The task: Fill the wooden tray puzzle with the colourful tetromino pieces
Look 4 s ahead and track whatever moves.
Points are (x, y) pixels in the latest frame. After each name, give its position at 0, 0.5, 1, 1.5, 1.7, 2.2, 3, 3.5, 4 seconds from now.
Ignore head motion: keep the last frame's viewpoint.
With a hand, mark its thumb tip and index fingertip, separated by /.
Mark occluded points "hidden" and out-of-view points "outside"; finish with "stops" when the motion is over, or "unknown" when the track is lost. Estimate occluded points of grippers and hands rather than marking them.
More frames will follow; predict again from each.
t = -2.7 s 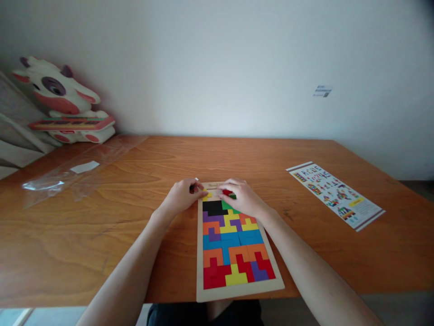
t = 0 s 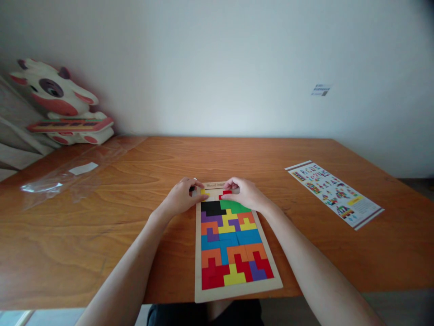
red puzzle piece: (225, 193) (223, 185) (206, 192) (211, 193) stops
black puzzle piece: hidden hidden hidden hidden hidden hidden (211, 190) (221, 191) (225, 186)
left hand: (207, 195)/(202, 188) (207, 195)/(202, 189) (207, 195)/(203, 189) (204, 187)/(199, 181) (191, 174)/(193, 172) (192, 176)/(194, 172) (214, 183)/(209, 198) (203, 174)/(202, 187) (208, 184)/(207, 184)
right hand: (221, 197)/(225, 190) (220, 187)/(215, 186) (213, 196)/(205, 196) (225, 185)/(212, 182) (229, 184)/(217, 184) (225, 189)/(216, 185) (215, 190)/(213, 189) (227, 191)/(222, 190) (231, 185)/(227, 185)

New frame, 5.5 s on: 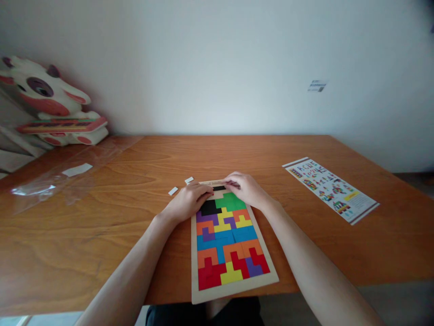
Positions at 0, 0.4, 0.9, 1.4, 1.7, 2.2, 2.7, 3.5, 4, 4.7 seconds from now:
black puzzle piece: hidden (206, 184) (231, 180) (223, 190) (221, 190) (224, 191) (225, 191) (222, 192) (223, 191) (215, 193)
left hand: (210, 194)/(215, 194) (211, 185)/(208, 172) (213, 188)/(213, 185) (212, 193)/(217, 189) (216, 198)/(222, 197) (214, 197)/(216, 196) (208, 194)/(212, 193) (213, 192)/(210, 190) (214, 192)/(210, 189) (210, 185)/(211, 187)
right hand: (227, 184)/(221, 183) (227, 177)/(222, 173) (234, 177)/(233, 178) (226, 187)/(225, 186) (224, 187)/(223, 187) (230, 178)/(229, 183) (228, 185)/(227, 190) (225, 190)/(229, 190) stops

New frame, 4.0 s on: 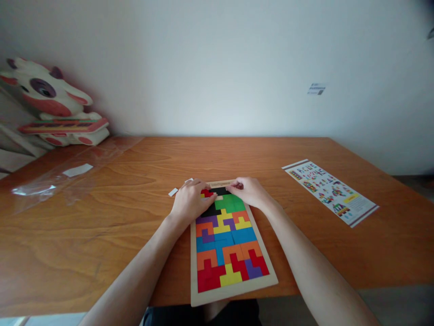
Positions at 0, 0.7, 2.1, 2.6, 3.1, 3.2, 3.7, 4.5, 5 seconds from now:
red puzzle piece: (206, 193) (204, 190) hidden (187, 170) (203, 189) (204, 191) (204, 194) (206, 195) (202, 195)
black puzzle piece: (223, 193) (214, 194) stops
left hand: (214, 194)/(210, 191) (210, 187)/(211, 188) (170, 163)/(170, 167) (186, 170)/(185, 169) (206, 186)/(203, 185) (206, 187)/(204, 187) (203, 187)/(203, 189) (203, 189)/(200, 187) (199, 186)/(197, 187)
right hand: (227, 188)/(230, 190) (227, 190)/(229, 191) (222, 184)/(221, 194) (215, 200)/(210, 193) (216, 204)/(214, 196) (217, 202)/(215, 196) (219, 195)/(218, 194) (220, 198)/(216, 195) (222, 198)/(213, 195)

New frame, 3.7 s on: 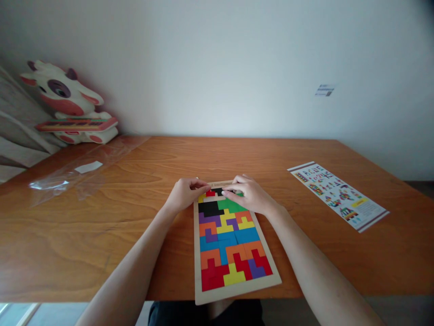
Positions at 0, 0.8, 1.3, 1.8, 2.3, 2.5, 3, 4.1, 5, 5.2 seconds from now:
left hand: (208, 187)/(208, 188) (209, 189)/(205, 187) (204, 185)/(202, 186) (191, 184)/(187, 186) (191, 184)/(184, 189) (191, 185)/(184, 190) (189, 185)/(185, 189) (186, 183)/(191, 184) (205, 187)/(208, 186) (210, 191)/(212, 191)
right hand: (225, 194)/(223, 193) (225, 197)/(221, 195) (227, 198)/(218, 194) (232, 194)/(222, 192) (232, 200)/(219, 201) (234, 196)/(221, 198) (226, 200)/(212, 203) (229, 186)/(224, 186) (226, 196)/(220, 194) (224, 195)/(217, 189)

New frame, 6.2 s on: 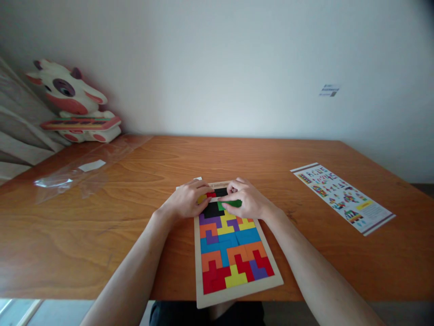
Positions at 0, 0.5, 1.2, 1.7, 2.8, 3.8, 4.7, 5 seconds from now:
left hand: (209, 198)/(216, 194) (209, 202)/(225, 195) (201, 191)/(211, 187) (205, 189)/(209, 184) (224, 203)/(225, 204) (223, 198)/(229, 197) (216, 192)/(218, 190) (216, 192)/(218, 190)
right hand: (224, 205)/(219, 203) (234, 184)/(228, 183) (233, 186)/(229, 186) (233, 184)/(230, 183) (229, 203)/(235, 195) (232, 194)/(234, 193) (237, 195)/(235, 189) (238, 191)/(234, 188)

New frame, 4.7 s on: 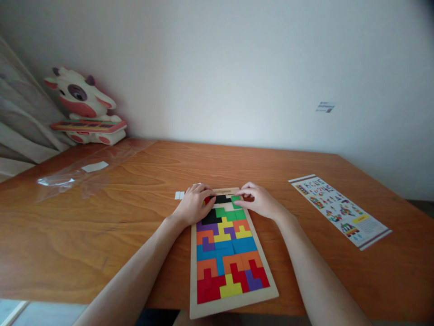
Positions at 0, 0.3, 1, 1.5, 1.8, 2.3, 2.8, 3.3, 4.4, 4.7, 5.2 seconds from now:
white puzzle piece: (180, 196) (180, 196) (180, 196) (180, 196) (180, 196) (180, 196) hidden hidden hidden hidden (218, 194)
left hand: (215, 198)/(217, 197) (215, 199)/(217, 197) (230, 221)/(237, 213) (228, 217)/(234, 211) (227, 217)/(234, 210) (227, 216)/(234, 211) (205, 192)/(206, 188) (189, 189)/(177, 189) (183, 190)/(178, 193) (195, 186)/(192, 192) (218, 196)/(214, 197)
right hand: (235, 202)/(233, 196) (236, 199)/(233, 195) (236, 200)/(233, 194) (232, 203)/(233, 191) (234, 199)/(236, 194) (232, 196)/(238, 194) (232, 197)/(237, 193) (232, 200)/(234, 189) (233, 192)/(234, 190) (237, 184)/(235, 186) (225, 192)/(218, 191)

